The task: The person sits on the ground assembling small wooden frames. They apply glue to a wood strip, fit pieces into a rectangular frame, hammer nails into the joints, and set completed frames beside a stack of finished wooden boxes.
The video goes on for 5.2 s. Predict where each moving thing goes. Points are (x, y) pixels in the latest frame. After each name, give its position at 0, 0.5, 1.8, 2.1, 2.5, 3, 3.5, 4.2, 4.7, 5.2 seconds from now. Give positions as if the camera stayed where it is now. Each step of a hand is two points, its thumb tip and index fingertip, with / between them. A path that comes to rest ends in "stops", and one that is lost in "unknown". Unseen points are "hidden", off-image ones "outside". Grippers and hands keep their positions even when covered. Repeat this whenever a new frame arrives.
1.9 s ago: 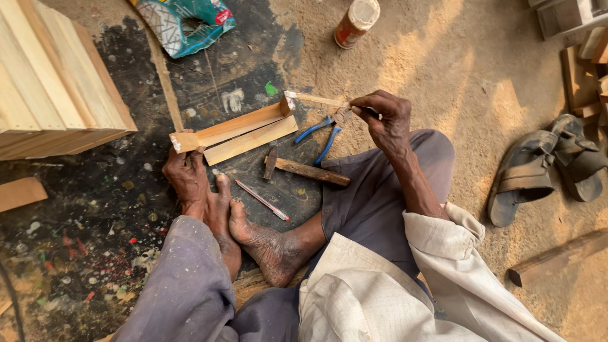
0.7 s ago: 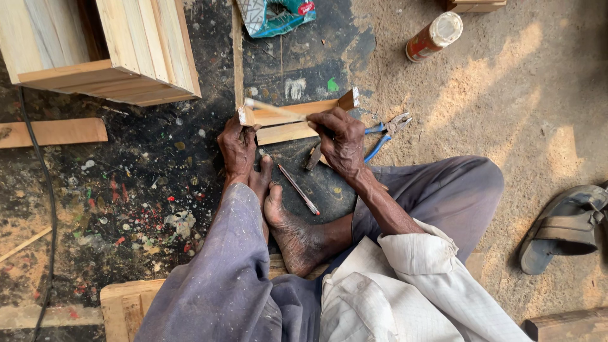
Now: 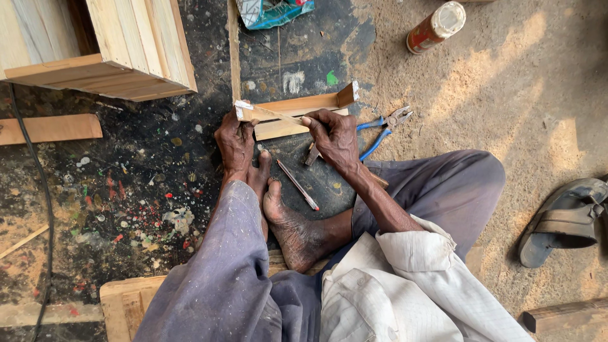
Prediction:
thin wooden glue stick: (282, 117) (281, 116) (464, 14) (487, 29) stops
U-shaped wooden frame: (296, 105) (296, 105) (280, 110) (284, 109) (284, 109) (263, 111) (264, 107) (278, 105) stops
flat pale wood strip: (287, 128) (287, 128) (287, 128) (287, 128) (287, 128) (287, 128) (287, 128) (296, 127) (296, 127) (306, 128)
left hand: (252, 118)/(247, 105) (253, 118)/(248, 105) (242, 119)/(238, 107) (246, 120)/(241, 109) (244, 121)/(238, 107) (224, 117)/(221, 111) (222, 120)/(219, 109) (247, 151)/(246, 138) (246, 152)/(242, 138) (244, 157)/(237, 140)
right hand: (305, 118)/(305, 118) (304, 117)/(305, 118) (448, 51)/(473, 36) (415, 93)/(417, 82) (346, 115)/(337, 93) (320, 112)/(318, 82) (328, 110)/(328, 74) (337, 122)/(334, 117) (343, 126)/(335, 112) (357, 119)/(356, 111)

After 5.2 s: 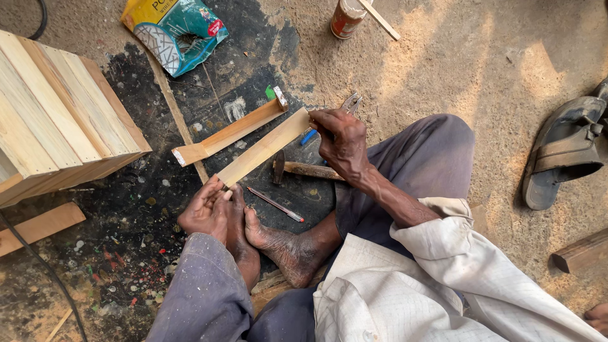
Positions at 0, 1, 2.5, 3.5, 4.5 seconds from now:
U-shaped wooden frame: (237, 129) (237, 129) (180, 172) (178, 173) hidden
flat pale wood strip: (264, 148) (231, 123) (241, 115) (237, 117) (225, 125)
left hand: (224, 190)/(212, 177) (175, 173)/(163, 159) (260, 121)/(255, 96) (263, 125)/(257, 99) (281, 117)/(271, 89)
right hand: (314, 120)/(310, 113) (294, 104)/(283, 83) (269, 121)/(256, 99) (266, 138)/(259, 109) (282, 119)/(271, 94)

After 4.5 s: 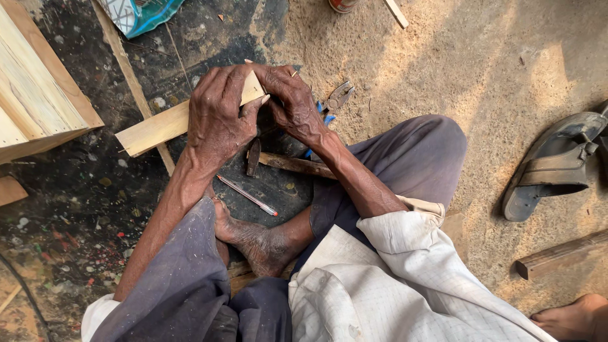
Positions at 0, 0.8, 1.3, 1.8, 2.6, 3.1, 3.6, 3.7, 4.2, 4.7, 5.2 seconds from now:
flat pale wood strip: (182, 118) (188, 116) (193, 112) (189, 116) (191, 115) (193, 114) (194, 114) (193, 115) (183, 117) (168, 121) (159, 124)
left hand: (260, 99)/(249, 65) (260, 94)/(252, 67) (267, 86)/(255, 63) (266, 93)/(254, 66) (262, 91)/(257, 65) (270, 93)/(254, 62) (269, 92)/(253, 59) (269, 95)/(256, 64) (261, 92)/(250, 64) (251, 100)/(235, 73) (234, 100)/(227, 72)
right hand: (263, 97)/(251, 68) (267, 96)/(253, 67) (289, 111)/(272, 84) (266, 95)/(255, 69) (273, 97)/(255, 73) (272, 93)/(258, 73) (271, 92)/(258, 71) (273, 92)/(258, 70) (270, 97)/(251, 72) (247, 101)/(240, 67) (244, 113)/(231, 78)

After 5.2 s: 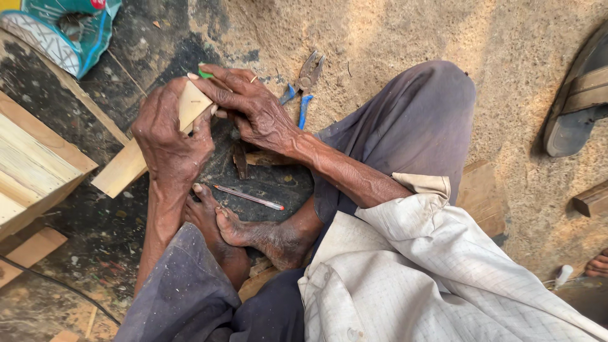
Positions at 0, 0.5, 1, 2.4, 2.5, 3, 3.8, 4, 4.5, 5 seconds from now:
U-shaped wooden frame: hidden hidden hidden (172, 142) (172, 141) (170, 142) (165, 153) (169, 146) stops
flat pale wood strip: (140, 154) (136, 158) (148, 147) (175, 114) (176, 113) (173, 116) (169, 124) (173, 123) stops
wooden-handled hammer: (269, 159) (269, 159) (266, 160) (272, 93) (273, 89) (242, 115) (205, 131) (210, 122) (228, 112) (225, 102)
left hand: (205, 107)/(186, 80) (202, 109)/(182, 90) (212, 99)/(192, 77) (240, 69)/(217, 45) (235, 67)/(219, 45) (247, 72)/(217, 49) (238, 75)/(209, 57) (237, 76)/(210, 53) (229, 77)/(215, 63) (232, 76)/(217, 58)
right hand: (224, 114)/(194, 85) (233, 118)/(194, 90) (256, 132)/(256, 118) (290, 100)/(295, 54) (290, 101)/(294, 56) (298, 88)/(285, 56) (258, 92)/(235, 76) (269, 94)/(238, 80) (276, 87)/(240, 71) (278, 87)/(244, 70)

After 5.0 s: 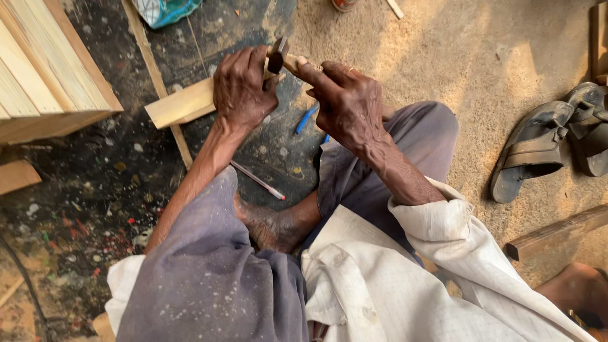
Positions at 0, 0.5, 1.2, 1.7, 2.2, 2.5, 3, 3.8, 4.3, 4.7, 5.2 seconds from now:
U-shaped wooden frame: (197, 115) (199, 113) (202, 112) (201, 114) (202, 113) (201, 112) (246, 91) (227, 106) (258, 107) hidden hidden
flat pale wood strip: (207, 94) (211, 93) (213, 93) (213, 92) (214, 91) (213, 91) (227, 83) (200, 105) (186, 105) stops
wooden-handled hammer: (300, 68) (306, 72) (317, 71) (313, 69) (310, 73) (326, 92) (294, 155) (303, 169) stops
left hand: (272, 76)/(267, 57) (269, 74)/(269, 58) (281, 73)/(272, 48) (275, 73)/(267, 35) (275, 73)/(265, 34) (286, 75)/(271, 35) (214, 107)/(217, 94) (211, 80)/(215, 62) (253, 112)/(253, 81) (255, 105)/(253, 75) (257, 106)/(253, 76)
right hand: (317, 88)/(302, 63) (319, 87)/(310, 64) (319, 85)/(312, 64) (322, 83)/(308, 64) (317, 86)/(300, 61) (333, 106)/(334, 77) (302, 167)/(292, 141) (296, 97)/(292, 65) (264, 102)/(255, 73) (257, 107)/(256, 83) (247, 105)/(252, 89)

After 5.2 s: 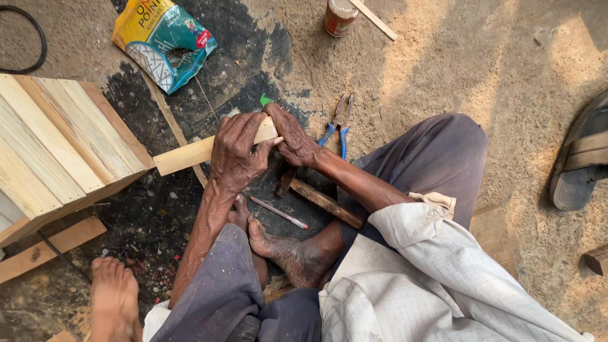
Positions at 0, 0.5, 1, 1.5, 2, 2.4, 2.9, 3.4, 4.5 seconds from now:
left hand: (271, 140)/(262, 115) (266, 140)/(262, 115) (267, 138)/(260, 114) (265, 136)/(259, 113) (265, 138)/(259, 114) (269, 139)/(262, 116) (268, 140)/(260, 120) (273, 135)/(266, 109) (275, 129)/(271, 107)
right hand: (261, 141)/(267, 122) (258, 140)/(266, 123) (269, 144)/(256, 117) (287, 163)/(271, 122) (276, 135)/(259, 116) (283, 137)/(262, 119) (289, 139)/(268, 117) (284, 134)/(266, 121) (286, 149)/(278, 112)

